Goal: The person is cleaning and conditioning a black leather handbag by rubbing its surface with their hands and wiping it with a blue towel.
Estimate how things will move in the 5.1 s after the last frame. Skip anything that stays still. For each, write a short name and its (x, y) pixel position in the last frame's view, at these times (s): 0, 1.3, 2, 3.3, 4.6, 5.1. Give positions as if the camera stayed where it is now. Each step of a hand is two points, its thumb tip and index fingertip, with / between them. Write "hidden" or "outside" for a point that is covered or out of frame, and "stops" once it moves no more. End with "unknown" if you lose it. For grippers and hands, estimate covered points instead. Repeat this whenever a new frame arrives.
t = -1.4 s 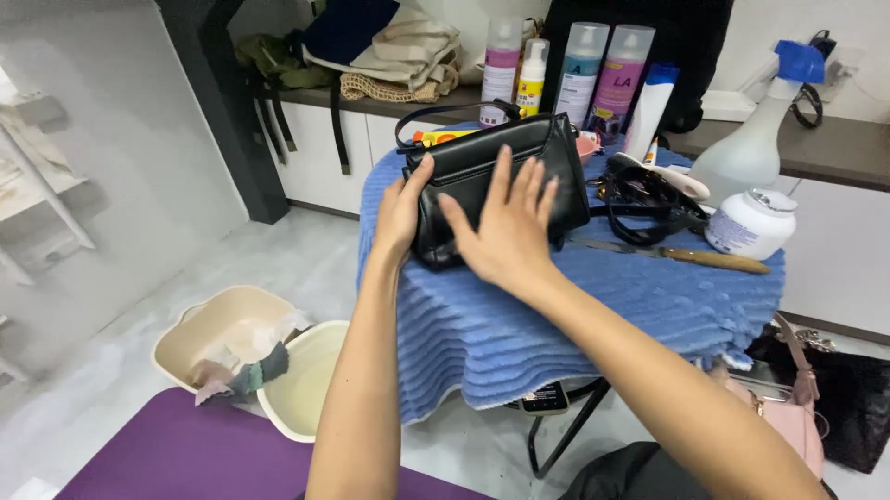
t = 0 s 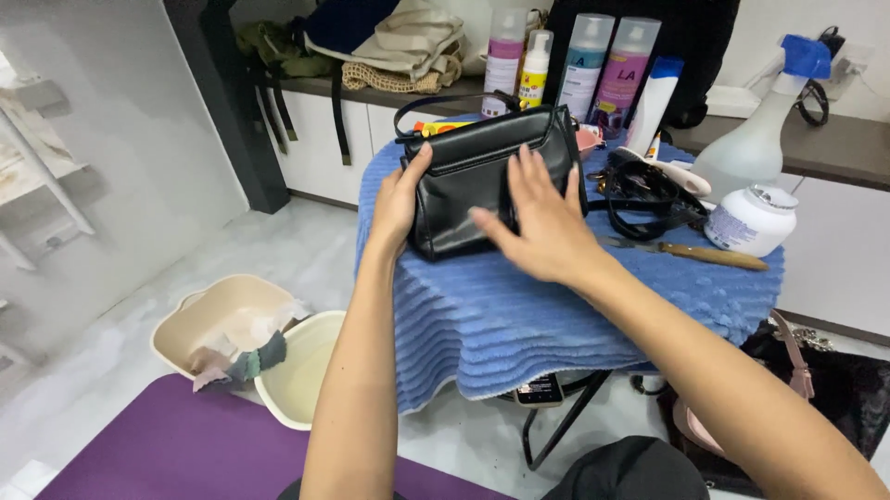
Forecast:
left hand: (444, 139)/(441, 164) (435, 140)/(434, 176) (435, 141)/(437, 179) (430, 138)/(430, 175) (388, 138)/(420, 173) (404, 133)/(425, 171)
right hand: (472, 222)/(508, 164) (420, 297)/(441, 200) (460, 206)/(458, 175) (418, 302)/(425, 202) (429, 262)/(441, 172) (488, 201)/(527, 131)

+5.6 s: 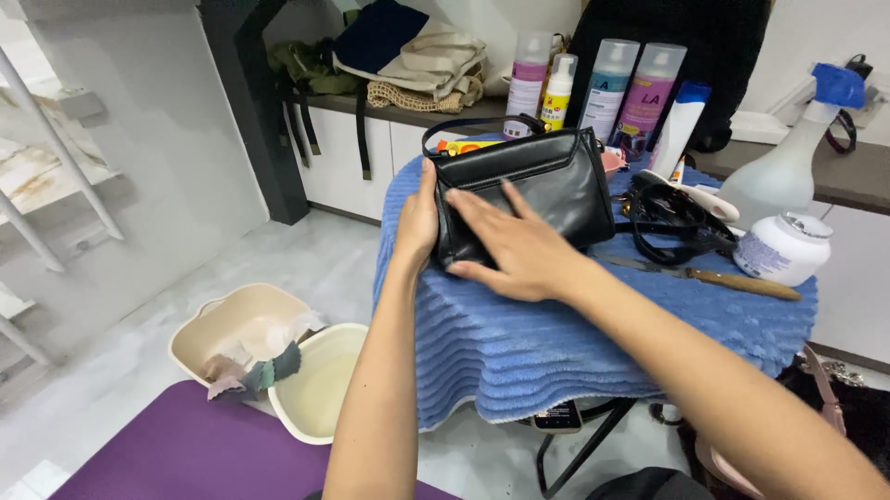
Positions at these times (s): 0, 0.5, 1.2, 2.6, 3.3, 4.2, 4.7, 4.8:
left hand: (436, 156)/(454, 195) (437, 153)/(447, 191) (476, 156)/(464, 180) (447, 150)/(455, 177) (454, 145)/(456, 181) (455, 143)/(457, 177) stops
right hand: (451, 271)/(450, 196) (443, 292)/(453, 214) (498, 227)/(549, 159) (439, 329)/(437, 230) (477, 270)/(455, 236) (478, 343)/(463, 250) (468, 338)/(448, 281) (489, 282)/(474, 230)

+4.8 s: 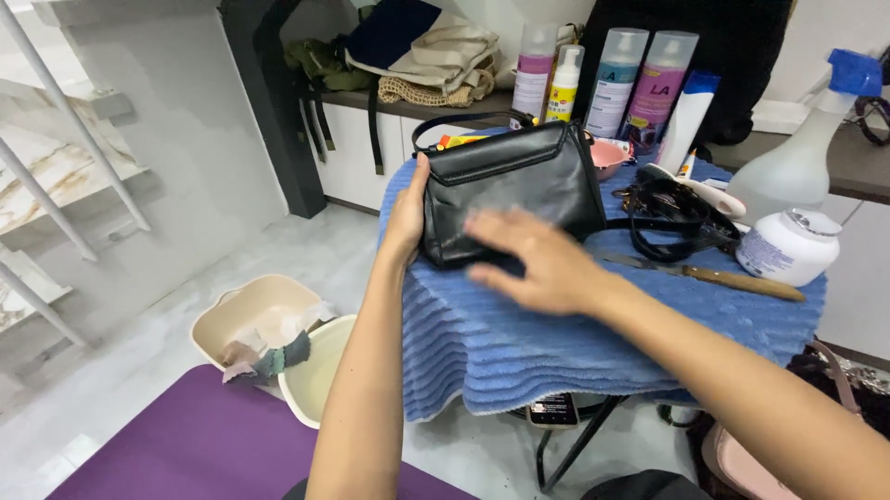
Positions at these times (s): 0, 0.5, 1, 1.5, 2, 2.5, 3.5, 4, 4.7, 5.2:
left hand: (443, 145)/(452, 176) (420, 157)/(448, 171) (437, 143)/(452, 176) (442, 146)/(452, 172) (431, 153)/(441, 157) (441, 148)/(436, 157) (446, 146)/(446, 160) (450, 146)/(448, 160) (453, 152)/(451, 161) (443, 151)/(445, 156)
right hand: (472, 278)/(460, 228) (443, 183)/(457, 97) (566, 144)/(542, 118) (567, 155)/(569, 163) (623, 130)/(607, 152) (591, 149)/(591, 167) (490, 236)/(571, 121) (557, 151)/(593, 112) (516, 245)/(472, 228) (508, 206)/(520, 197)

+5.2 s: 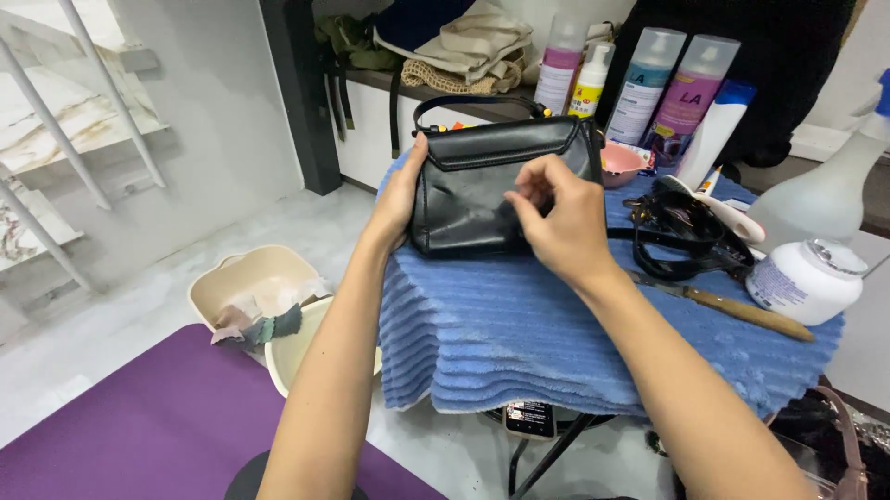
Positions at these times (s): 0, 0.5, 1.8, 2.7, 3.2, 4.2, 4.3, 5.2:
left hand: (440, 129)/(448, 138) (447, 129)/(452, 141) (440, 134)/(451, 141) (439, 128)/(443, 153) (438, 129)/(444, 153) (433, 125)/(448, 173) (432, 126)/(452, 173) (434, 123)/(443, 169)
right hand: (507, 197)/(519, 189) (522, 177)/(530, 167) (464, 221)/(485, 154) (453, 248)/(471, 182) (447, 257)/(462, 191) (508, 219)/(496, 257) (522, 217)/(507, 253) (507, 262)/(533, 212)

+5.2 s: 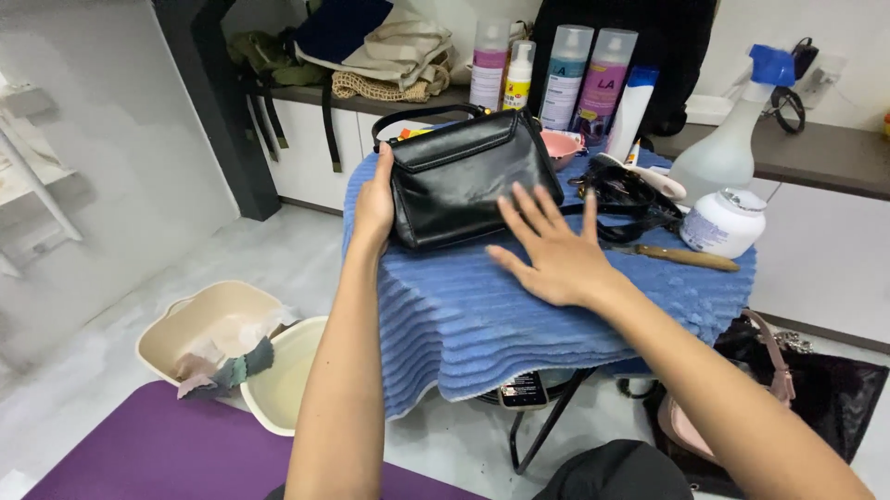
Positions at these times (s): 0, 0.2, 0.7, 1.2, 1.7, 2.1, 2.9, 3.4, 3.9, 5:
left hand: (400, 134)/(406, 175) (401, 132)/(408, 168) (401, 136)/(404, 161) (385, 146)/(409, 155) (386, 144)/(411, 151) (387, 144)/(411, 154) (388, 144)/(409, 153) (408, 133)/(408, 158) (403, 128)/(406, 167) (407, 129)/(414, 169)
right hand: (489, 252)/(500, 202) (405, 287)/(458, 219) (566, 223)/(582, 189) (781, 148)/(739, 210) (756, 148)/(731, 199) (777, 135)/(735, 207) (774, 123)/(737, 193) (604, 172)/(612, 167) (468, 244)/(484, 188) (461, 224)/(493, 158)

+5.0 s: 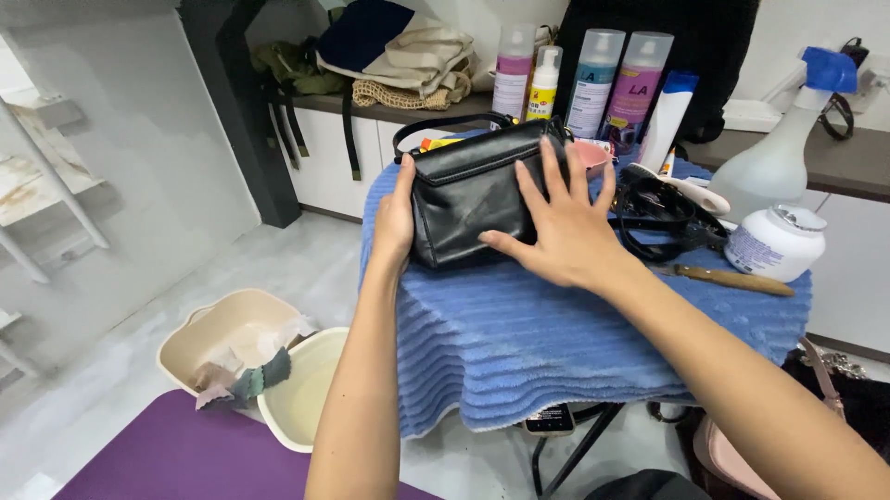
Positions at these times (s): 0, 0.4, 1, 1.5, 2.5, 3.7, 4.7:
right hand: (484, 239)/(518, 169) (489, 278)/(511, 199) (487, 277)/(499, 201) (450, 315)/(466, 218) (469, 328)/(450, 251) (425, 316)/(423, 218) (451, 249)/(452, 188)

